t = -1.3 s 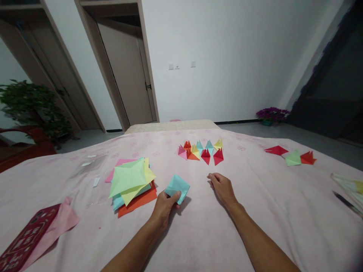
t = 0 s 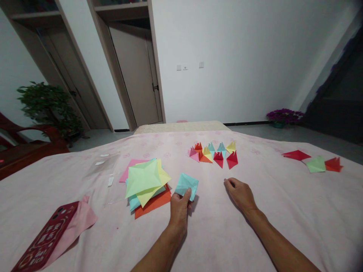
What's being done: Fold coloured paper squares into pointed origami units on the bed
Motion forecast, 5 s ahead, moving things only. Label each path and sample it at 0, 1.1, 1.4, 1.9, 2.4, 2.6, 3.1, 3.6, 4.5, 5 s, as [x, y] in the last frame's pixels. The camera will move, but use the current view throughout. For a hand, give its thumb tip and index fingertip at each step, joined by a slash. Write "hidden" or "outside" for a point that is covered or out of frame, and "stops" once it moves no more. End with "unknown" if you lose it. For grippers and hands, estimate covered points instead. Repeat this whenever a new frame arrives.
light blue folded origami paper: [187, 187] [189, 186] [193, 181] [205, 173] [207, 174] [208, 174] [210, 175] stops
left hand: [191, 188]/[189, 196] [193, 191]/[187, 188] [199, 185]/[189, 180] [209, 178]/[204, 179] [210, 178]/[206, 178] [211, 178]/[207, 176] [212, 179]/[208, 177] [217, 181]/[214, 178] [222, 182]/[217, 177] [220, 182]/[214, 178]
right hand: [225, 181]/[226, 187] [225, 181]/[225, 187] [224, 181]/[225, 187] [223, 179]/[219, 171] [218, 181]/[215, 176] [218, 182]/[216, 179] [220, 178]/[218, 177] [220, 176]/[216, 176] [221, 180]/[218, 175] [221, 179]/[220, 180]

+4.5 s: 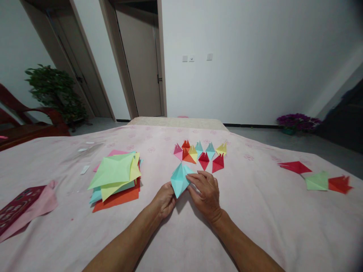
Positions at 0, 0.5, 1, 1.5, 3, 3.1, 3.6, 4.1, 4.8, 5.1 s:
left hand: [189, 186]/[187, 180] [188, 186]/[185, 180] [187, 185]/[186, 180] [188, 184]/[188, 183] [181, 181]/[185, 182] [181, 181]/[186, 183] [182, 183]/[185, 190] [187, 187]/[189, 187] [183, 181]/[183, 180] [185, 185]/[184, 184]
right hand: [190, 184]/[187, 177] [191, 183]/[190, 184] [190, 183]/[189, 183] [189, 184]/[193, 172] [190, 186]/[188, 187] [190, 185]/[188, 187] [189, 181]/[189, 187] [194, 180]/[192, 183] [192, 180]/[190, 177] [192, 179]/[189, 177]

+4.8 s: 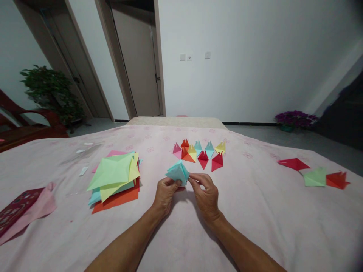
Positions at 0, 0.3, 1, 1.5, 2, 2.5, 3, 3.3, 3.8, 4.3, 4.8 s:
light blue folded origami paper: [178, 173] [178, 175] [180, 175] [184, 179] [187, 175] [180, 171] [181, 172] [181, 172] [183, 173] [185, 177] [187, 178]
left hand: [182, 181]/[182, 179] [185, 184]/[184, 183] [186, 183]/[183, 185] [189, 185]/[187, 188] [186, 188]/[187, 176] [176, 175]/[177, 173] [178, 177]/[179, 175] [178, 177]/[180, 174] [178, 178]/[181, 174] [180, 177]/[183, 176] [182, 179]/[187, 179]
right hand: [191, 179]/[189, 176] [191, 178]/[188, 176] [190, 181]/[187, 183] [190, 179]/[189, 181] [191, 175]/[192, 179] [192, 174]/[192, 172] [193, 177]/[194, 173] [192, 179]/[190, 172] [191, 181]/[190, 175] [192, 182]/[192, 187] [193, 176]/[196, 174]

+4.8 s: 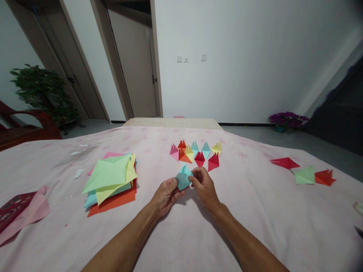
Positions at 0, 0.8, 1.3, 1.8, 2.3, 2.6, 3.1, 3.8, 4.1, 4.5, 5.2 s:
light blue folded origami paper: [184, 178] [181, 175] [181, 175] [182, 174] [181, 175] [183, 175] [181, 174] [181, 174] [181, 174] [178, 181] [177, 188]
left hand: [179, 180]/[184, 179] [177, 180]/[182, 178] [178, 181]/[182, 178] [178, 181]/[181, 178] [178, 181]/[182, 177] [180, 182]/[183, 179] [177, 180]/[181, 177] [176, 179]/[180, 177] [176, 179]/[179, 178] [177, 180]/[178, 184] [182, 188]/[181, 189]
right hand: [189, 176]/[193, 174] [189, 182]/[184, 178] [189, 184]/[183, 179] [188, 186]/[182, 185] [188, 185]/[183, 183] [187, 187]/[183, 185] [190, 185]/[184, 178] [190, 186]/[182, 179] [188, 183]/[184, 183] [185, 182]/[183, 181] [184, 188]/[185, 185]

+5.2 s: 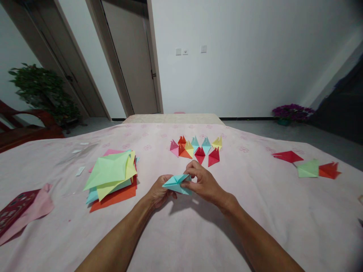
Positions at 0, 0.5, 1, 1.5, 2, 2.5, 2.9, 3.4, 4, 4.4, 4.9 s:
light blue folded origami paper: [176, 184] [179, 174] [180, 172] [180, 173] [180, 172] [181, 175] stops
left hand: [181, 184]/[180, 185] [176, 175]/[178, 176] [180, 179]/[179, 170] [179, 177]/[179, 172] [180, 181]/[178, 173] [181, 182]/[179, 172] [178, 182]/[170, 178] [177, 181]/[176, 180] [175, 178]/[172, 178] [178, 180]/[177, 170] [177, 177]/[176, 177]
right hand: [183, 183]/[184, 181] [188, 178]/[184, 178] [185, 175]/[184, 176] [184, 175]/[185, 177] [185, 177]/[185, 176] [187, 180]/[182, 182] [185, 182]/[182, 183] [185, 181]/[182, 182] [184, 179]/[186, 176] [183, 178]/[184, 178] [180, 181]/[184, 167]

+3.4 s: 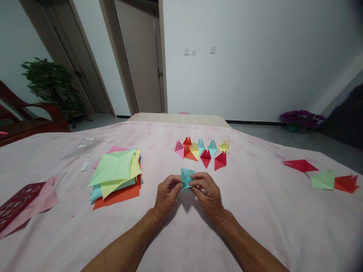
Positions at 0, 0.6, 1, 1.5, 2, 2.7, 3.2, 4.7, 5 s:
left hand: [184, 184]/[183, 184] [182, 181]/[179, 181] [186, 183]/[184, 173] [184, 180]/[183, 180] [185, 180]/[185, 181] [181, 178]/[184, 177] [182, 179]/[185, 178] [180, 178]/[182, 178] [179, 179]/[181, 179]
right hand: [193, 185]/[190, 186] [191, 183]/[193, 180] [190, 181]/[191, 181] [188, 184]/[191, 170] [191, 179]/[194, 175] [187, 188]/[191, 175] [185, 193]/[192, 176] [190, 188]/[187, 188] [189, 184]/[188, 188]

